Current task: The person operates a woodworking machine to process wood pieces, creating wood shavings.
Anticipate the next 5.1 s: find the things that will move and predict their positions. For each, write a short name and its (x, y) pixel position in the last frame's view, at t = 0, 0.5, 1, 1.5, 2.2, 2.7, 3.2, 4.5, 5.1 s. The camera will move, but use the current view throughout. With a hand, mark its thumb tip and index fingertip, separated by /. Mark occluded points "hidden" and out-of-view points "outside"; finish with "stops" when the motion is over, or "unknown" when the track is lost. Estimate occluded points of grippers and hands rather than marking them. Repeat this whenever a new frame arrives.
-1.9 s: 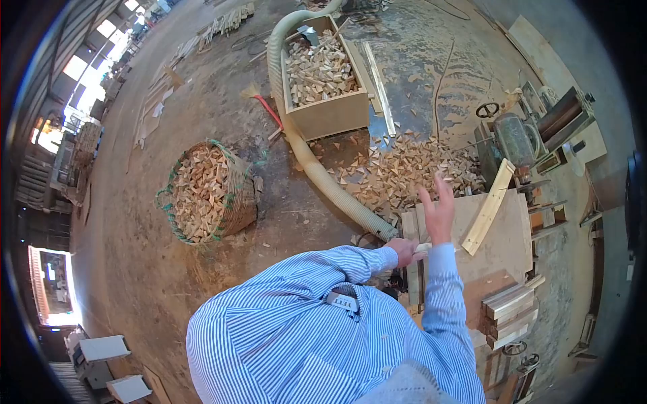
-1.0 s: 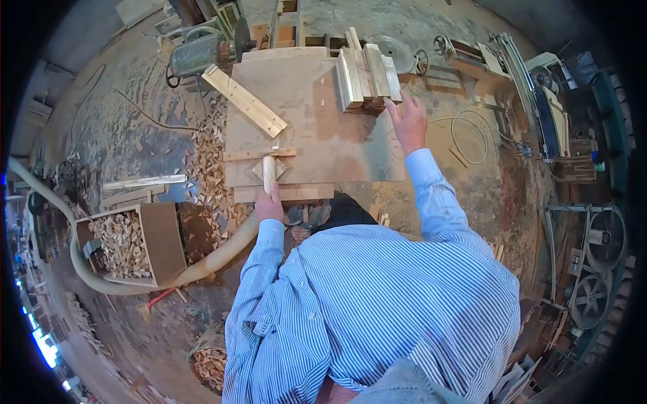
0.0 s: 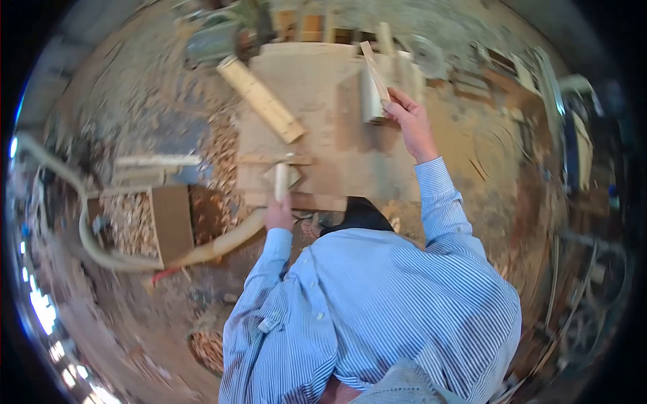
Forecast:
plywood sliding saw table with handle and angled fence: (323, 119) (305, 128) (308, 124) (309, 120) (311, 87) (306, 91) (305, 111) (308, 87) (304, 108)
short wooden strip: (375, 73) (266, 83) (259, 76) (257, 70) (264, 43) (270, 44) (261, 66) (263, 40) (262, 63)
left hand: (287, 194)/(278, 199) (286, 193)/(277, 200) (286, 192)/(279, 204) (286, 189)/(278, 200) (288, 149)/(279, 160) (287, 154)/(278, 165) (287, 182)/(278, 193) (288, 149)/(278, 160) (286, 176)/(278, 185)
right hand: (387, 102)/(384, 93) (277, 95)/(280, 88) (262, 80)/(264, 74) (262, 75)/(263, 69) (267, 45)/(268, 41) (277, 51)/(282, 47) (268, 72)/(270, 72) (267, 45)/(268, 43) (270, 67)/(273, 68)

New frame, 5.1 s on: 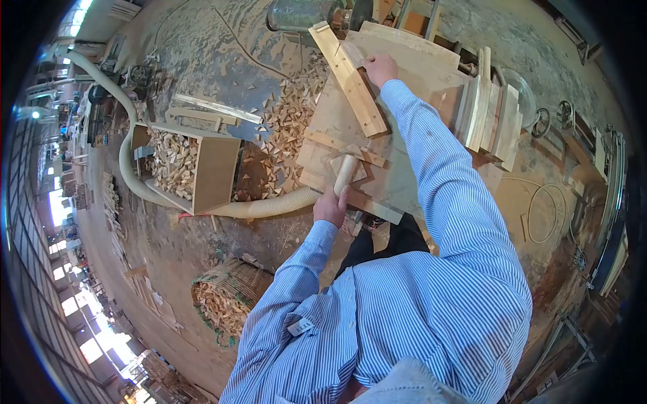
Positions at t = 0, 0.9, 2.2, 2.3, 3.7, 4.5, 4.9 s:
plywood sliding saw table with handle and angled fence: (387, 121) (389, 110) (385, 128) (389, 128) (400, 145) (377, 138) (377, 134)
short wooden strip: (355, 55) (350, 34) (394, 9) (157, 90) hidden hidden hidden
short wooden strip: hidden hidden hidden hidden (502, 139) (345, 71) (340, 64)
left hand: (347, 188)/(335, 192) (351, 177)/(339, 185) (344, 186)/(333, 191) (341, 191)/(331, 195) (337, 205)/(326, 207) stops
right hand: (363, 62)/(365, 63) (355, 38)/(360, 40) (372, 32)/(363, 23) (235, 107)/(228, 94) (490, 159)/(504, 161) (350, 87)/(360, 81) (346, 76)/(352, 71)

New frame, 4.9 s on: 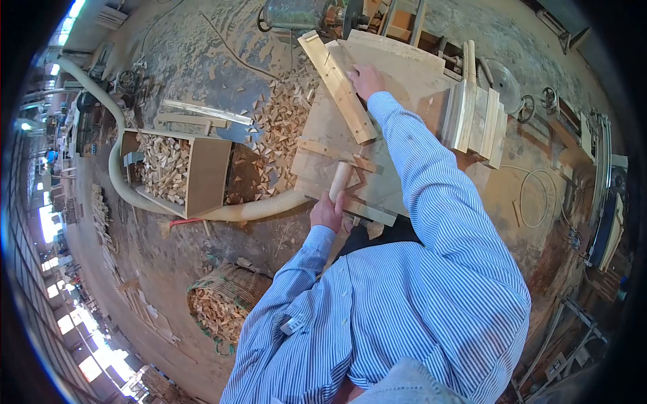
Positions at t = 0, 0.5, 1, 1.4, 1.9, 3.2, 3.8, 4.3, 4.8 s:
plywood sliding saw table with handle and angled fence: (380, 126) (384, 115) (396, 87) (394, 85) (387, 105) (394, 84) (386, 103) (385, 106) (390, 90)
short wooden strip: (342, 61) (346, 49) (357, 27) (364, 28) (354, 50) (360, 23) (352, 43) (341, 38) (351, 26)
left hand: (342, 193)/(330, 202) (345, 180)/(333, 187) (359, 143)/(345, 150) (360, 141)/(345, 150) (350, 170)/(337, 176) (359, 143)/(344, 149) (351, 168)/(337, 175) (349, 174)/(336, 184) (355, 153)/(342, 161)
right hand: (348, 72)/(354, 67) (353, 61)/(357, 58) (362, 36)/(365, 33) (370, 37)/(373, 34) (365, 62)/(368, 63) (366, 32)/(368, 30) (359, 52)/(362, 52) (348, 45)/(350, 45) (354, 30)/(356, 30)

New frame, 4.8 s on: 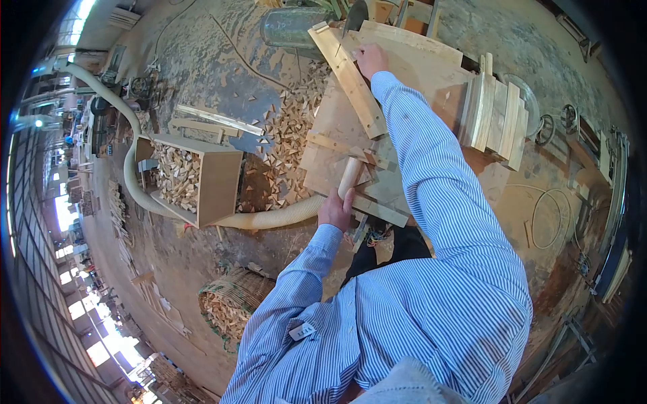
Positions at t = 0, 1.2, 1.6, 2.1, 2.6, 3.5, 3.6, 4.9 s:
plywood sliding saw table with handle and angled fence: (391, 121) (383, 143) (385, 138) (393, 117) (391, 123) (372, 168) (368, 174) (400, 167)
short wooden strip: (351, 45) (343, 61) (340, 56) (349, 37) (352, 50) hidden hidden hidden
left hand: (351, 191)/(339, 196) (344, 214)/(332, 221) (345, 211)/(333, 217) (354, 187)/(341, 194) (350, 195)/(339, 200) (337, 227)/(328, 225) stops
right hand: (354, 51)/(357, 50) (348, 66)/(353, 69) (345, 61)/(349, 63) (351, 40)/(357, 43) (351, 60)/(364, 57) (221, 226)/(209, 206) (262, 218)/(255, 197) (495, 212)/(505, 202)

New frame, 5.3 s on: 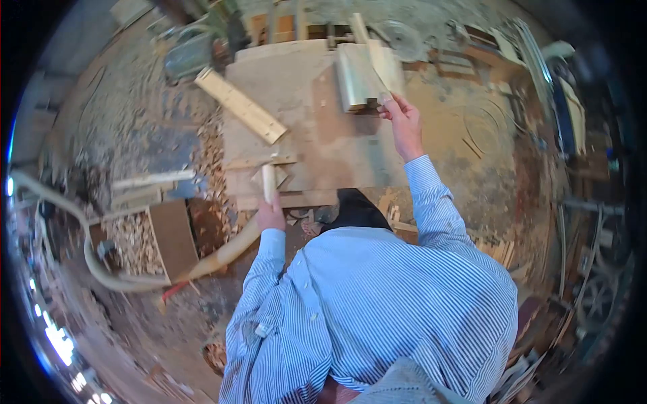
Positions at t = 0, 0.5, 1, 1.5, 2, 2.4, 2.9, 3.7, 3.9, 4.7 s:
plywood sliding saw table with handle and angled fence: (301, 119) (288, 126) (283, 122) (285, 112) (285, 86) (284, 83) (283, 103) (284, 105) (283, 96) (282, 95)
short wooden strip: (381, 76) (243, 88) (230, 82) (230, 73) (234, 50) (236, 45) (239, 69) (229, 63) (228, 55) (237, 55)
left hand: (277, 193)/(269, 203) (275, 194)/(268, 202) (275, 193)/(269, 205) (274, 183)/(269, 196) (271, 151)/(265, 164) (271, 145)/(264, 158) (273, 171)/(267, 182) (274, 174)/(268, 188) (273, 164)/(267, 176) (272, 163)/(266, 176)
right hand: (385, 98)/(381, 95) (256, 101)/(262, 89) (236, 84)/(239, 82) (236, 76)/(239, 72) (238, 53)/(241, 51) (241, 52)/(243, 48) (247, 74)/(251, 71) (233, 68)/(237, 62) (234, 60)/(238, 54) (244, 59)/(246, 52)

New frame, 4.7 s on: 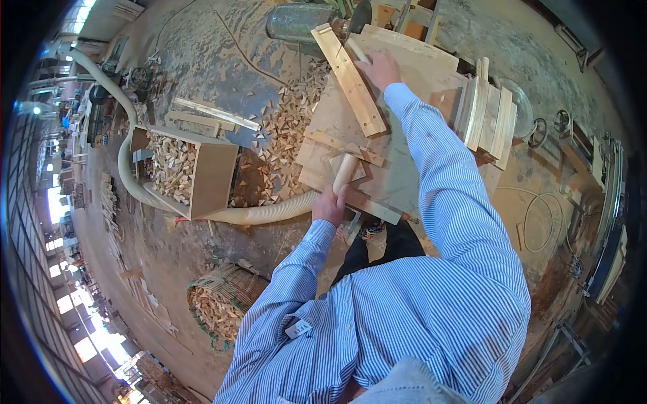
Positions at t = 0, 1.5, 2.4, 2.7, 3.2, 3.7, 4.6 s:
plywood sliding saw table with handle and angled fence: (387, 121) (392, 110) (380, 140) (368, 155) (370, 157) (395, 163) (392, 162)
short wooden strip: (358, 52) (354, 35) (295, 48) hidden hidden hidden hidden
left hand: (346, 188)/(333, 193) (351, 175)/(338, 183) (341, 197)/(331, 198) (333, 212)/(324, 215) (330, 218)/(325, 219) stops
right hand: (364, 61)/(368, 53) (355, 38)/(360, 39) (292, 73)/(294, 66) (237, 185)/(234, 169) (405, 229)/(414, 217) (476, 210)/(500, 193) (448, 194)/(461, 173)

